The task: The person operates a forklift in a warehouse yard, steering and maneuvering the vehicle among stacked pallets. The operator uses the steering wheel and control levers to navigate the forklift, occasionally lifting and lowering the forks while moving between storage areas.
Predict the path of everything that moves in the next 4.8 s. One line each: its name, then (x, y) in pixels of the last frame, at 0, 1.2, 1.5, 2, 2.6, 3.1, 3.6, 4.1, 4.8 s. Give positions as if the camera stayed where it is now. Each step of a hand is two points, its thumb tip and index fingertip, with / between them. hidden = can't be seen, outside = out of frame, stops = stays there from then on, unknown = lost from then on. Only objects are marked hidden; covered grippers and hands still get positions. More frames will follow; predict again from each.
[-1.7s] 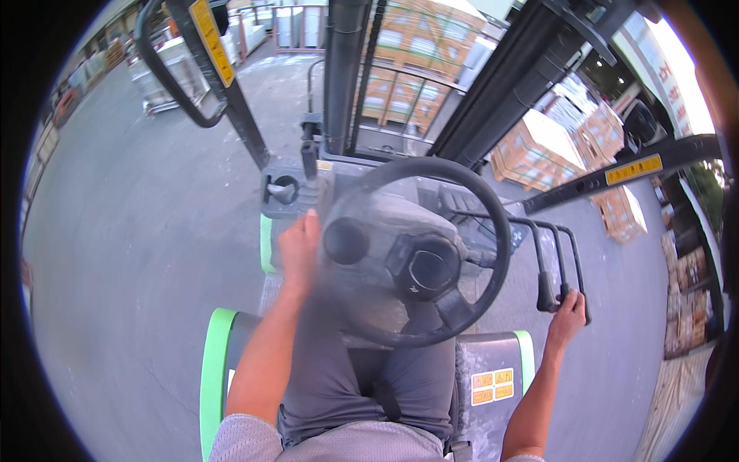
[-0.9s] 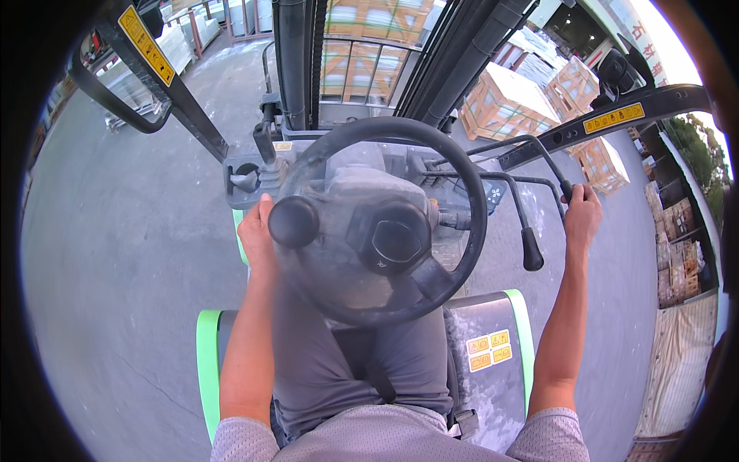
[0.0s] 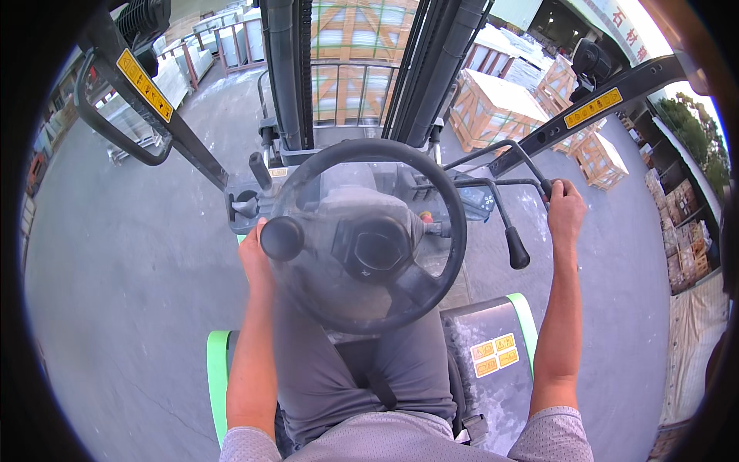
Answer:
black steering wheel: (369, 239) (384, 222) (370, 220) (364, 228) (367, 228) (396, 244) outside outside (221, 442)
long black control lever: (551, 192) (576, 254) stops
left hand: (260, 220)/(272, 229) (278, 223)/(294, 228) (280, 219)/(292, 225) (274, 226)/(284, 231) (287, 225)/(295, 230) (264, 233)/(279, 250) (194, 455)/(210, 455) (153, 452)/(164, 453) (147, 424)/(160, 429)
right hand: (559, 181)/(552, 183) (322, 253)/(345, 198) (297, 215)/(307, 210) (276, 210)/(280, 194) (294, 184)/(300, 173) (469, 204)/(472, 190) outside outside outside

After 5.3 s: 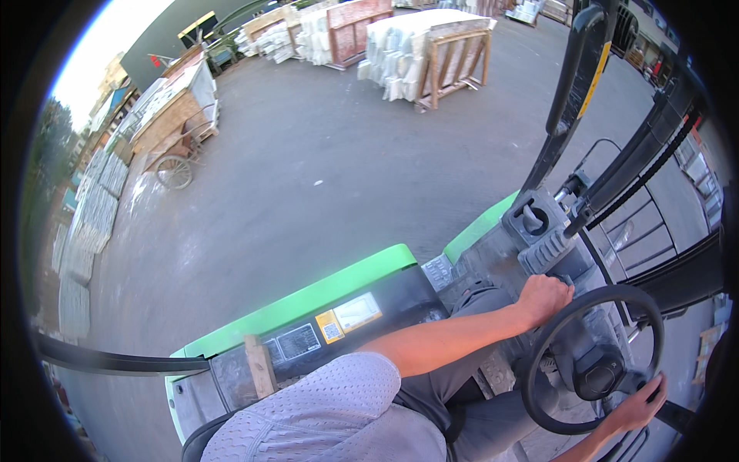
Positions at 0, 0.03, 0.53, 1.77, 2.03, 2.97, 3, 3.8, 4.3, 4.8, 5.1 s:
black steering wheel: (595, 363) (591, 366) (522, 433) (494, 301) (494, 301) hidden hidden hidden (718, 241) (722, 237) (722, 223)
short black control lever: hidden hidden hidden outside (631, 378) hidden hidden hidden hidden hidden hidden
left hand: (572, 289)/(555, 301) (570, 293)/(553, 305) (533, 334)/(514, 341) (357, 302)/(352, 304) (550, 242)/(533, 253) (714, 221)/(710, 228) (714, 222)/(710, 228) (716, 243)/(711, 247) (695, 212)/(690, 213) (693, 205)/(684, 208) (686, 184)/(678, 183)
right hand: (660, 379)/(665, 376) (662, 371)/(667, 367) (504, 381)/(510, 374) (477, 449)/(493, 447) (613, 372)/(621, 365) (724, 253)/(725, 250) (725, 253)/(725, 250) unknown

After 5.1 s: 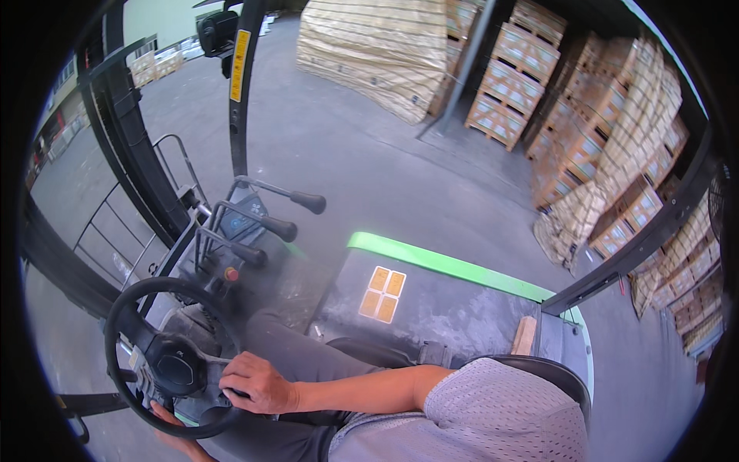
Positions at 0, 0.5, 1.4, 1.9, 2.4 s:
black steering wheel: (173, 359) (187, 361) (238, 363) (259, 388) (304, 410)
left hand: (154, 401)/(159, 405) (164, 401)/(167, 402) (207, 404)/(216, 416) (223, 416)/(233, 427) (234, 443)/(246, 449)
right hand: (225, 389)/(221, 383) (245, 396)/(243, 389) (219, 451)/(218, 446) outside outside

